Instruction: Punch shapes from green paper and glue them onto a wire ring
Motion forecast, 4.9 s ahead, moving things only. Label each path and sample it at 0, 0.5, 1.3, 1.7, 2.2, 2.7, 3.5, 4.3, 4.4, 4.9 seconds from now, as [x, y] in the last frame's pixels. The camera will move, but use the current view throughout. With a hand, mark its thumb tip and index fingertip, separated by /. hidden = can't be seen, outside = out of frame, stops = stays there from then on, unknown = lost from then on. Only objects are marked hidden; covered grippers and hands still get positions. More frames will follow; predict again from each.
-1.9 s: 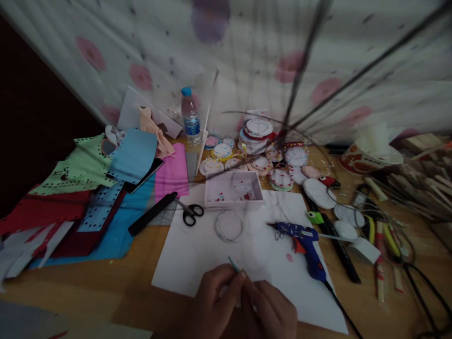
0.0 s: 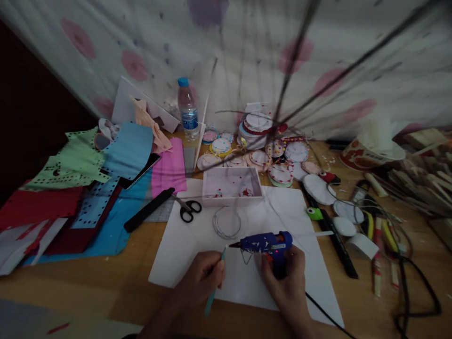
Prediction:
blue hot glue gun: [270, 245] [270, 245] [295, 239] [289, 227] stops
teal tweezers: [214, 284] [214, 284] [214, 285] [223, 289] [243, 279] [259, 264] [251, 261] [249, 259] [247, 258] [250, 262]
left hand: [225, 259]/[218, 285] [224, 261]/[218, 285] [224, 263]/[216, 287] [225, 260]/[227, 286] [239, 262]/[232, 281] [220, 264]/[232, 249] [222, 263]/[234, 244] stops
right hand: [264, 255]/[280, 244] [264, 255]/[279, 244] [278, 247]/[302, 245] [270, 262]/[279, 257] [246, 279]/[243, 292] [252, 254]/[261, 263] [246, 257]/[252, 265] stops

